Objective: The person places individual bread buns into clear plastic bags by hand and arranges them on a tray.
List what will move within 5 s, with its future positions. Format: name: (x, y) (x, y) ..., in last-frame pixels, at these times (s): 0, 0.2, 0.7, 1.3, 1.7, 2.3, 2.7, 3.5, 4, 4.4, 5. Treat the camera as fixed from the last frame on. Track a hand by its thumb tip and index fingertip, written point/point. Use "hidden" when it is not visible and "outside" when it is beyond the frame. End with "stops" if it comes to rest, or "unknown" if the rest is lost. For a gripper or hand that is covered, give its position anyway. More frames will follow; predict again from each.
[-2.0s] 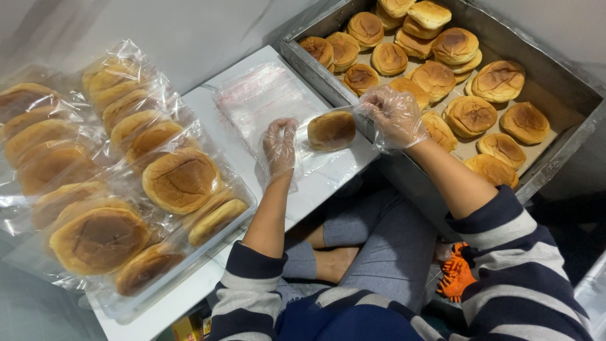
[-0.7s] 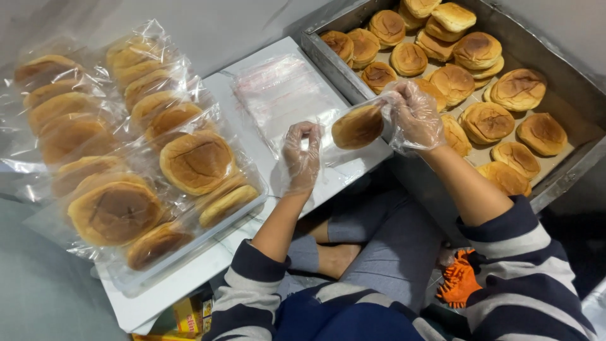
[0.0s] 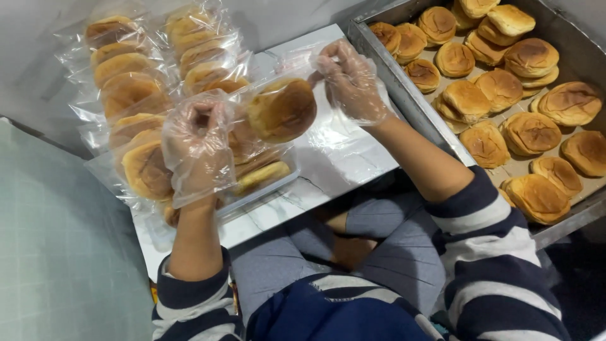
bun in clear plastic bag: (282, 110) (261, 112) (246, 132) (236, 123) (239, 112) (233, 114) (240, 123) (237, 129) (242, 128) (240, 127) (233, 132)
left hand: (226, 112)/(220, 110) (202, 114)/(198, 113) (182, 126)/(184, 127) (268, 166)/(243, 134) (248, 146)/(204, 121) (286, 196)/(257, 165) (263, 189)/(242, 164) (238, 181)/(231, 164) (230, 178)/(226, 187) (230, 172)/(221, 183) (232, 178)/(214, 153)
right hand: (322, 61)/(324, 66) (295, 64)/(297, 69) (267, 89)/(267, 90) (261, 85)/(257, 87) (265, 73)/(263, 78) (260, 78)/(255, 72) (271, 83)/(264, 86) (255, 129)/(266, 89) (282, 145)/(282, 147) (278, 137)/(280, 143) (267, 144)/(268, 135)

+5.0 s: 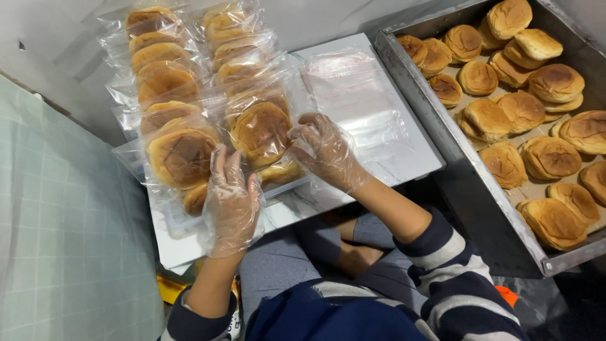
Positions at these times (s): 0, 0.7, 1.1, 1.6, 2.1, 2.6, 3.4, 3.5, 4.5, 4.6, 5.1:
bun in clear plastic bag: (260, 132) (265, 131) (271, 132) (272, 131) (272, 137) (272, 135) (267, 135) (265, 134) (271, 139) stops
left hand: (254, 176)/(240, 150) (207, 119)/(193, 93) (207, 108)/(191, 82) (214, 120)/(196, 98) (216, 134)/(218, 120) (217, 127)/(217, 127) (292, 166)/(254, 125) (293, 174)/(256, 133) (295, 173)/(256, 134) (292, 172)/(255, 132) (288, 177)/(249, 139)
right hand: (291, 146)/(294, 137) (288, 83)/(292, 83) (296, 89)/(299, 92) (295, 88)/(306, 82) (311, 106)/(300, 94) (304, 95)/(303, 95) (271, 91)/(264, 76) (268, 90)/(256, 82) (233, 91)/(225, 87) (247, 82)/(234, 68) (285, 75)/(278, 72)

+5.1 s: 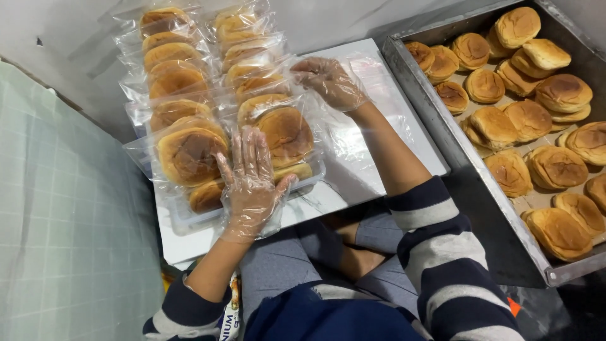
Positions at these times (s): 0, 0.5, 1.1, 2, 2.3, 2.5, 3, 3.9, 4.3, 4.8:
golden bun in clear plastic bag: (194, 125) (194, 125) (194, 125) (194, 125) (194, 125) (194, 125) (194, 125) (194, 125) (198, 128) (180, 137)
left hand: (297, 177)/(260, 137) (226, 185)/(201, 160) (223, 196)/(212, 181) (168, 173)/(137, 155) (170, 171)/(155, 154) (163, 173)/(153, 156) (130, 145)/(145, 127) (145, 115)/(138, 113) (155, 128)/(151, 126) (137, 133)/(138, 132)
right hand: (298, 77)/(292, 74) (330, 100)/(332, 88) (300, 165)/(301, 143) (311, 156)/(319, 123) (315, 139)/(322, 112) (319, 148)/(320, 114) (364, 148)/(377, 126) (383, 133)/(386, 118) (343, 93)/(342, 78) (250, 90)/(242, 84)

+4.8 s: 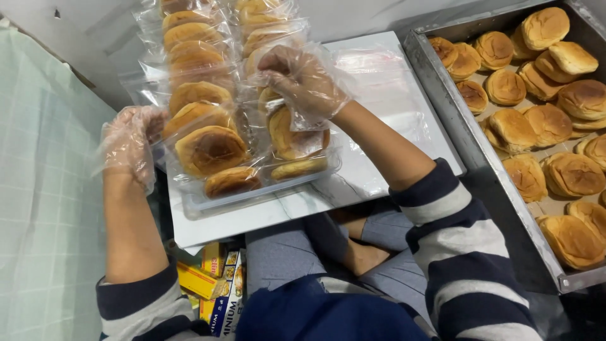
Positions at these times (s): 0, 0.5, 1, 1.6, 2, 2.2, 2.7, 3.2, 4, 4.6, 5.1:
large dark-topped bun in clear plastic bag: (211, 151) (211, 151) (211, 151) (211, 151) (211, 151) (215, 151) (215, 152) (216, 154) (223, 154) stops
left hand: (151, 115)/(152, 115) (138, 114)/(120, 115) (134, 125)/(120, 126) (143, 135)/(145, 126) (143, 124)/(142, 121) (142, 125)/(140, 123) (143, 128)/(145, 124) (144, 128)/(145, 128) (166, 162)/(156, 149) (175, 154)/(172, 156) (213, 188)/(188, 175)
right hand: (269, 78)/(262, 72) (236, 89)/(232, 81) (234, 90)/(220, 86) (233, 86)/(238, 86) (227, 86)/(227, 84) (220, 116)/(219, 110) (225, 121)/(215, 102) (259, 95)/(251, 84) (342, 121)/(342, 118) (354, 121)/(351, 121) (420, 133)/(421, 133)

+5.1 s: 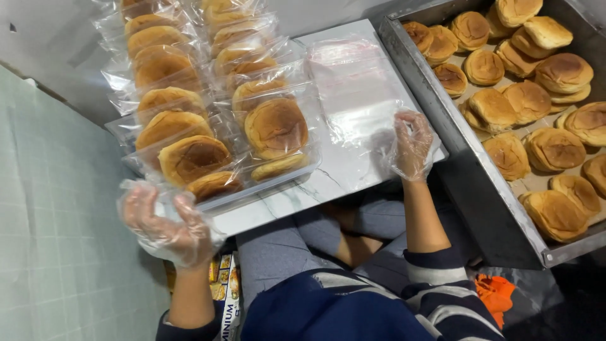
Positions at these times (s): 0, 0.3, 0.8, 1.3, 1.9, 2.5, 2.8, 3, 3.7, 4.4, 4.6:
empty clear plastic bag: hidden hidden (371, 108) (371, 108) (371, 108) (371, 108) (371, 108) (371, 108) (379, 111) (383, 115) (385, 116)
left hand: (182, 195)/(155, 185) (312, 207)/(294, 186) (386, 152)/(379, 127) (389, 137)/(377, 110) (384, 136)/(377, 109) (382, 135)/(376, 109) (385, 135)/(372, 107) (384, 133)/(374, 108) (386, 131)/(376, 110) (385, 133)/(376, 108) (384, 136)/(375, 101)
right hand: (393, 117)/(394, 117) (421, 119)/(422, 118) (431, 104)/(430, 98) (424, 108)/(421, 96) (420, 106)/(417, 96) (413, 122)/(409, 105) (407, 111)/(420, 95) (408, 119)/(421, 97) (413, 115)/(416, 97) (415, 113)/(409, 106) (414, 109)/(412, 105)

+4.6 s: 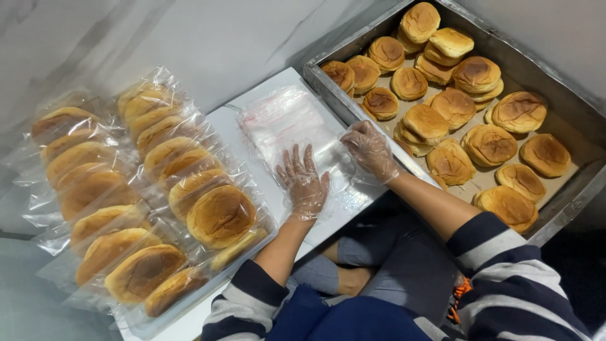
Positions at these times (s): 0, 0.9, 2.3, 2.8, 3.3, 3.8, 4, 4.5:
empty clear plastic bag: (324, 154) (323, 173) (347, 158) (350, 164) (353, 169) (351, 172) stops
left hand: (327, 175)/(308, 146) (294, 161)/(292, 145) (302, 152)/(314, 139) (309, 153)/(323, 140) (311, 153)/(328, 141) (306, 150)/(330, 140) (305, 152)/(331, 142) (306, 155)/(330, 145)
right hand: (346, 144)/(343, 141) (327, 184)/(328, 180) (369, 128)/(373, 124) (364, 132)/(350, 134) (386, 150)/(356, 143) (372, 151)/(346, 139) (362, 154)/(338, 149) (403, 139)/(347, 160)

